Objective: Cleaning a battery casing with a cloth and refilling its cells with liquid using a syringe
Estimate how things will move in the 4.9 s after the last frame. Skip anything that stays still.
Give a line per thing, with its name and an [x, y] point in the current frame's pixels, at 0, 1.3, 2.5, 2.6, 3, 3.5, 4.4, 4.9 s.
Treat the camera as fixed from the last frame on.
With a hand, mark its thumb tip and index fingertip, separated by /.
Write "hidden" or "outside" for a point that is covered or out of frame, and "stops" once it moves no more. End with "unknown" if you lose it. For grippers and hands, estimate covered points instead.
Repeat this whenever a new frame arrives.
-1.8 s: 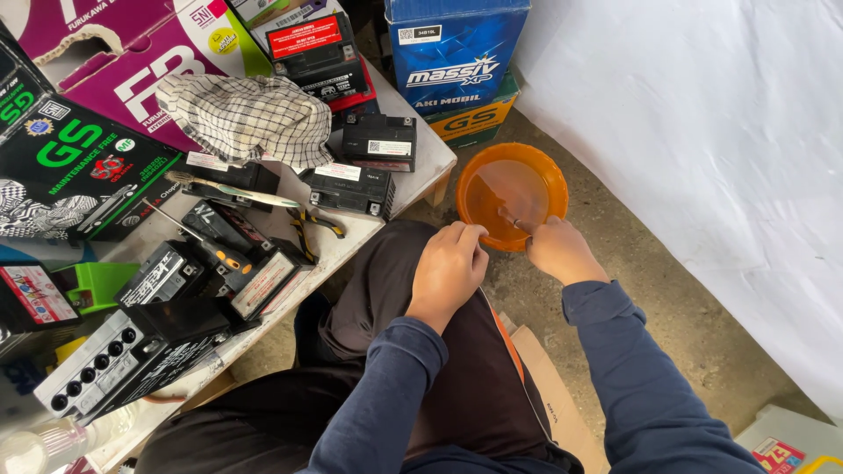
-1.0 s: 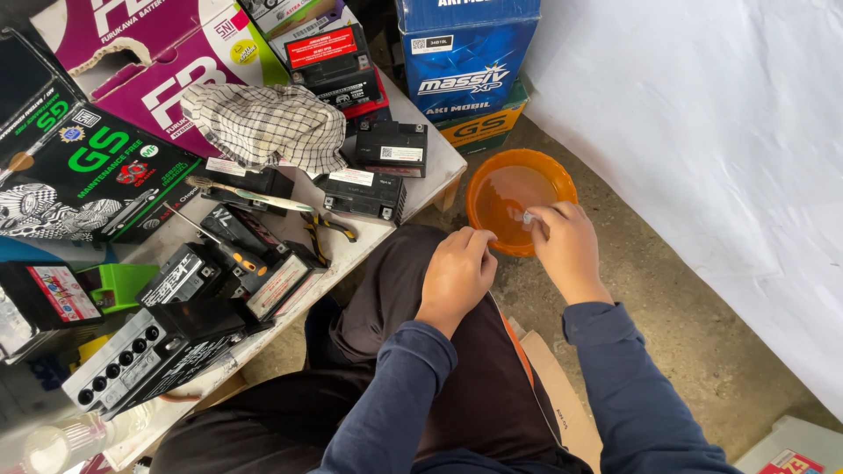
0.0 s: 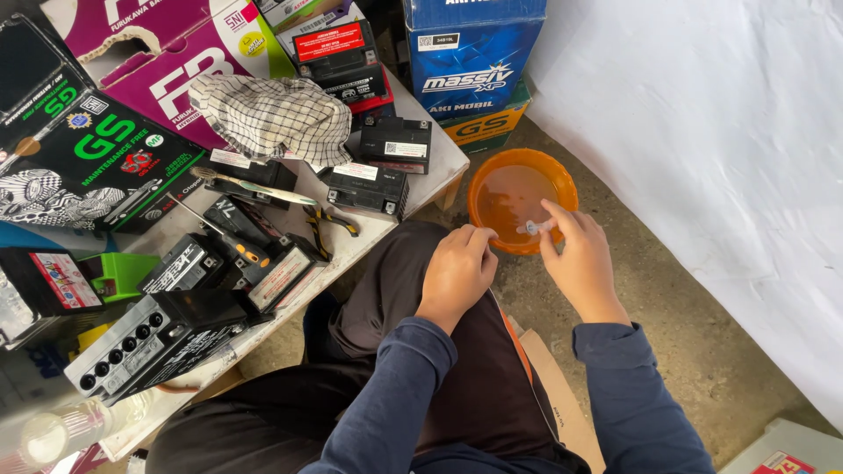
clear plastic syringe: [535, 228] [539, 207] [276, 341] [260, 346] [198, 319] [112, 301] [109, 324] [133, 307]
left hand: [480, 244]/[495, 234] [482, 253]/[492, 233] [272, 347]/[211, 326] [256, 358]/[192, 342] [176, 398]/[72, 401] [176, 371]/[67, 343] [181, 372]/[78, 340] [179, 371]/[75, 341]
right hand: [548, 234]/[543, 202] [556, 217]/[563, 177] [271, 355]/[242, 327] [255, 364]/[229, 339] [198, 334]/[165, 304] [122, 312]/[71, 282] [114, 342]/[94, 337] [142, 326]/[111, 319]

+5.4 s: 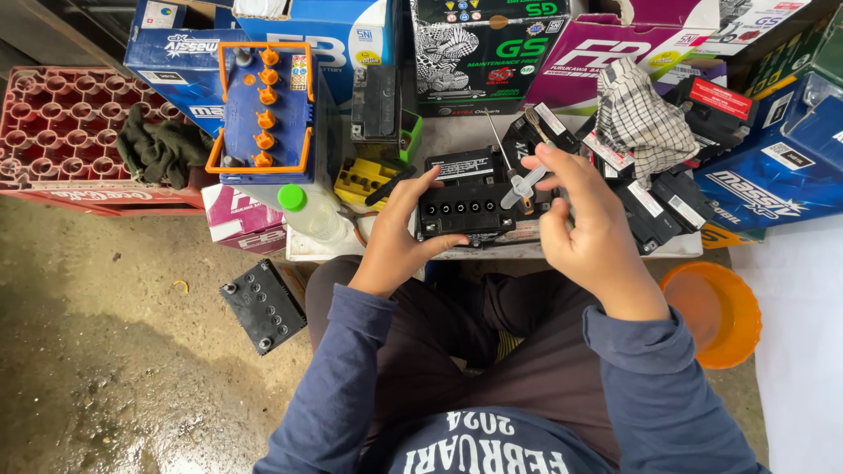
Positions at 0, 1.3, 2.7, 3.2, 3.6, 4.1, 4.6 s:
left hand: [469, 241]/[438, 163] [466, 241]/[442, 179] stops
right hand: [559, 195]/[539, 139] [558, 206]/[542, 147] [552, 210]/[532, 150] stops

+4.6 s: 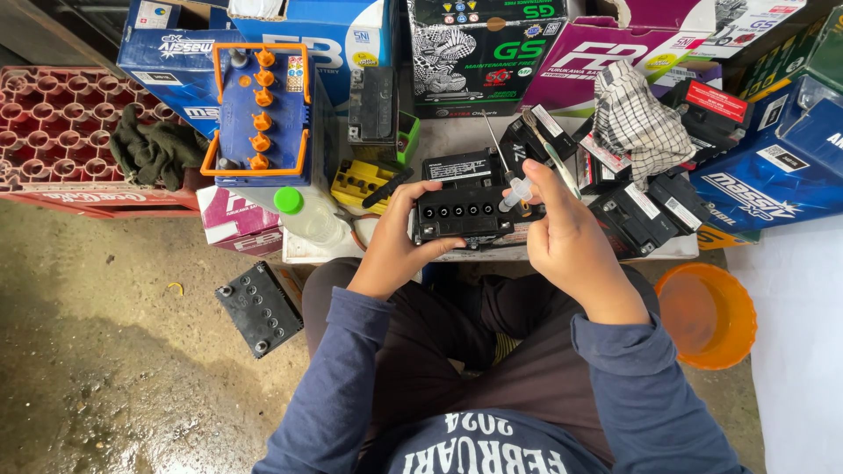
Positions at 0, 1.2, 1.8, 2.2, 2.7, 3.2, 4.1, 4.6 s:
right hand: [550, 214]/[527, 157] [549, 216]/[527, 161] [548, 218]/[527, 163] [546, 219]/[523, 164] [545, 219]/[522, 163] [544, 219]/[521, 163] [516, 214]/[508, 170] [510, 203]/[502, 172]

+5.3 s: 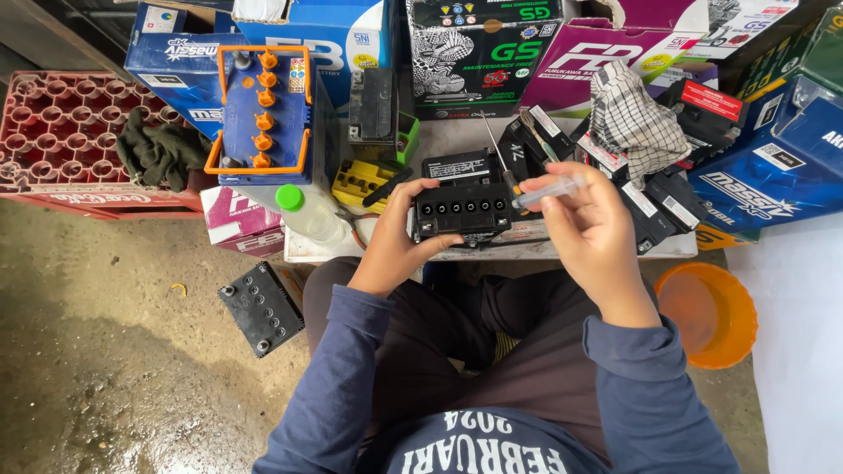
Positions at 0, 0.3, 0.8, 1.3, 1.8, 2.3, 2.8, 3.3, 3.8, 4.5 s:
clear plastic syringe: [548, 192] [594, 222] [629, 264] [679, 305] [743, 351] [727, 349] [723, 346] [721, 344] [715, 343] [721, 347]
left hand: [462, 241]/[435, 182] [460, 237]/[418, 163] [458, 288]/[408, 246] [589, 341]/[587, 285] [689, 372]/[729, 338] [695, 373]/[725, 339] [696, 367]/[717, 339] [698, 365]/[713, 342] stops
right hand: [548, 201]/[550, 168] [604, 224]/[613, 196] [632, 275]/[645, 255] [675, 325]/[690, 322] [737, 368]/[756, 364] [727, 361]/[739, 356] [719, 355]/[724, 350] [724, 355]/[724, 347] [717, 354]/[708, 349] [725, 363]/[713, 345]

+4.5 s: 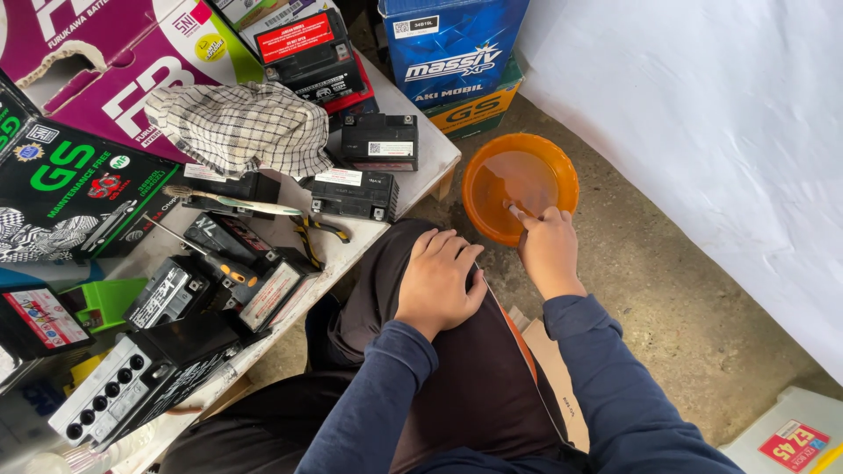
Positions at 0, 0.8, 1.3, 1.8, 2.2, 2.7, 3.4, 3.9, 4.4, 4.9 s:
right hand: [529, 224]/[513, 216] [535, 234]/[517, 217] [537, 239]/[524, 227] [534, 243]/[527, 233] [532, 244]/[526, 225] [531, 245]/[529, 225] [541, 228]/[540, 221] [528, 219]/[529, 209] [520, 212]/[519, 195] [515, 214]/[516, 200]

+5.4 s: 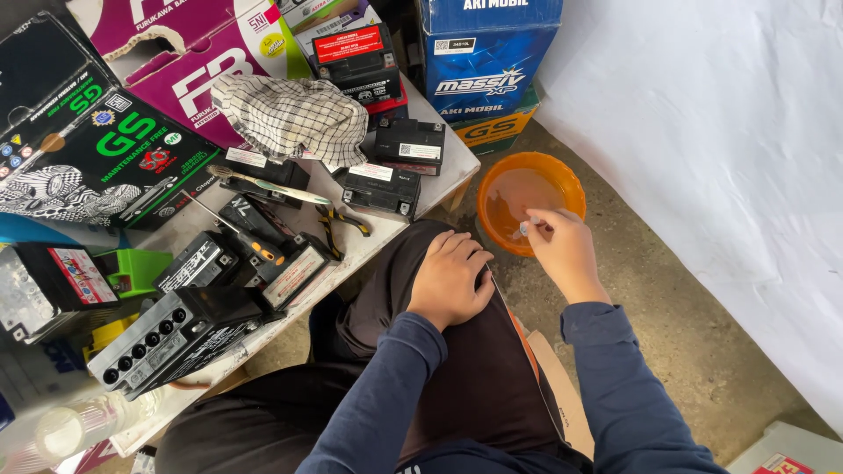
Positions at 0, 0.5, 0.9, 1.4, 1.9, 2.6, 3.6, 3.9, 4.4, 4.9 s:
clear plastic syringe: [528, 228] [529, 228] [519, 199] [331, 266] [120, 338] [80, 346] [113, 319] [117, 318] [129, 315] [132, 315]
left hand: [490, 273]/[489, 256] [486, 275]/[487, 255] [450, 308]/[450, 275] [276, 385]/[266, 366] [172, 377]/[71, 374] [189, 356]/[107, 337] stops
right hand: [529, 227]/[529, 216] [533, 223]/[534, 211] [532, 202]/[535, 190] [352, 255]/[349, 245] [122, 317]/[107, 297] [74, 327]/[27, 315] [126, 315]/[53, 277] [143, 321]/[59, 275] [187, 305]/[68, 275] [192, 304]/[71, 275]

